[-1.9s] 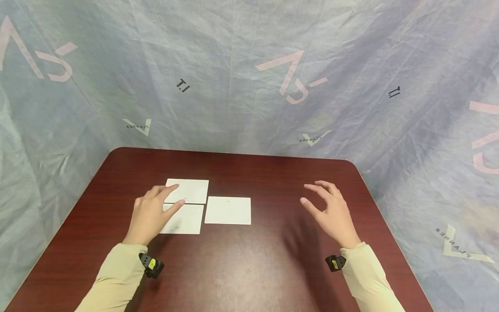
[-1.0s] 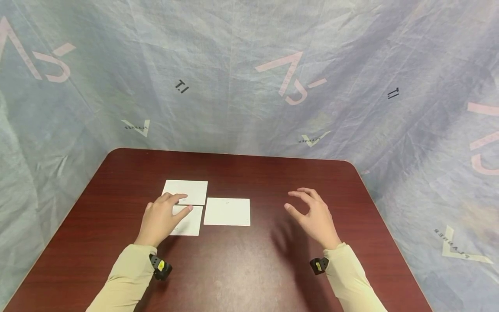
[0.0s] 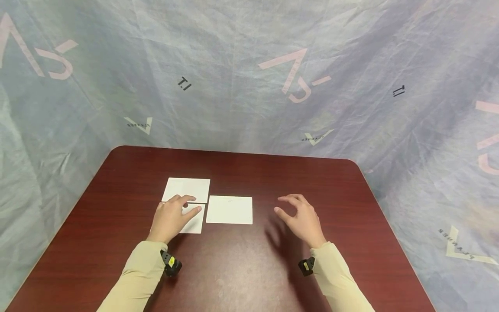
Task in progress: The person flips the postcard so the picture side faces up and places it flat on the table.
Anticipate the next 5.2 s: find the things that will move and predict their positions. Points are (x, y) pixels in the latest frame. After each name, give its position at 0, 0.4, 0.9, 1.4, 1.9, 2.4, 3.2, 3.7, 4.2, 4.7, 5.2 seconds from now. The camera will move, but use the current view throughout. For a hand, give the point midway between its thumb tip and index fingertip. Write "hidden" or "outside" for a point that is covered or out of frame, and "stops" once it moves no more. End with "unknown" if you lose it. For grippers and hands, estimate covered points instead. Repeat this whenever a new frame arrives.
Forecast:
left hand: (198, 205) (200, 207) (203, 210) (205, 213) (207, 214) stops
right hand: (277, 205) (272, 207) (267, 209) (262, 211) (257, 213) (255, 215) stops

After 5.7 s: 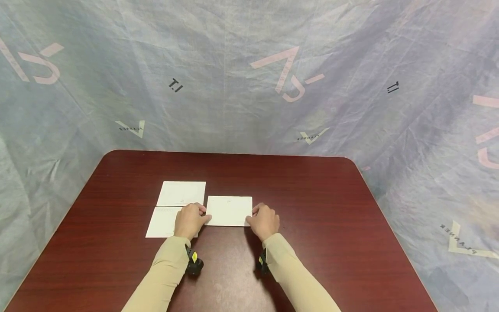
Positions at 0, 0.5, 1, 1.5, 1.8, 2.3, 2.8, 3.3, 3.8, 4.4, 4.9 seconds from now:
left hand: (208, 215) (208, 213) (209, 214) (210, 213) (211, 212) (212, 210) (212, 211) (212, 211) (210, 209) (206, 202) (208, 207)
right hand: (251, 216) (251, 215) (252, 215) (255, 216) (256, 215) (257, 212) (257, 212) (258, 211) (257, 207) stops

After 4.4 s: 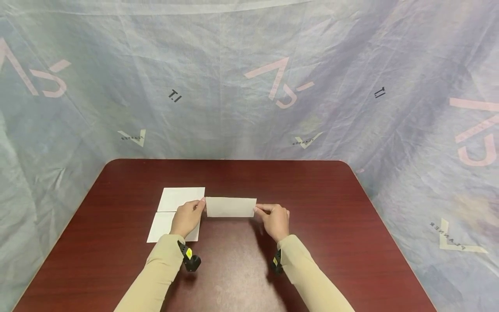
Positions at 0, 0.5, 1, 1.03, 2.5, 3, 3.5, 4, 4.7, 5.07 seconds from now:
postcard with green front and white back: (231, 207) (232, 207) (232, 208) (232, 208) (233, 211) (236, 209) (243, 209) (260, 208) (276, 207) (283, 210)
left hand: (205, 206) (207, 210) (206, 214) (206, 214) (211, 211) (213, 208) (220, 208) (238, 206) (257, 206) (263, 208)
right hand: (254, 207) (255, 207) (257, 211) (257, 211) (256, 213) (260, 211) (267, 210) (283, 209) (300, 210) (305, 212)

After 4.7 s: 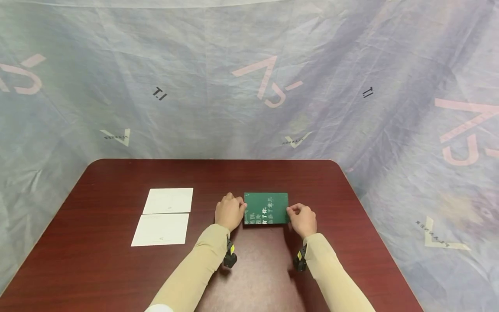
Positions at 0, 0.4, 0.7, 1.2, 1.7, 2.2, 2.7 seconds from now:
left hand: (246, 207) (252, 208) (252, 210) (251, 210) (250, 211) (241, 208) (225, 208)
right hand: (290, 210) (295, 212) (294, 215) (293, 217) (294, 214) (284, 210) (271, 209)

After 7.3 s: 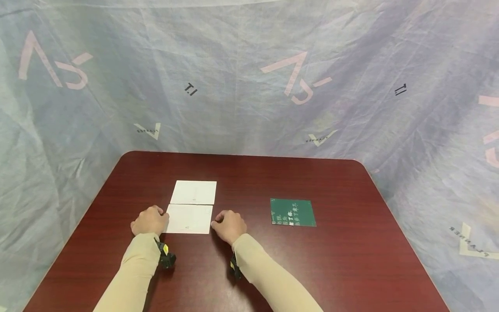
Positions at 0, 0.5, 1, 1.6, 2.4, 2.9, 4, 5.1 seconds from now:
white postcard: (187, 218) (187, 218) (187, 218) (188, 219) (189, 219) (191, 216) (193, 216) (198, 213)
left hand: (162, 216) (163, 217) (164, 218) (166, 217) (167, 217) (168, 214) (171, 214) (178, 208)
right hand: (214, 223) (212, 224) (210, 222) (209, 223) (211, 223) (213, 222) (216, 220) (223, 217)

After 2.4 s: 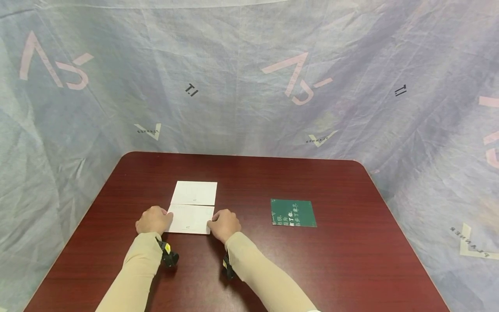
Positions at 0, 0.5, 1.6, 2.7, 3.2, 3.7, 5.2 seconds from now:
white postcard: (189, 219) (191, 217) (194, 217) (199, 214) (204, 212) (214, 210) (220, 205)
left hand: (168, 217) (169, 215) (172, 215) (179, 209) (183, 210) (190, 212) (197, 208)
right hand: (211, 224) (213, 222) (217, 220) (223, 217) (227, 216) (236, 213) (243, 211)

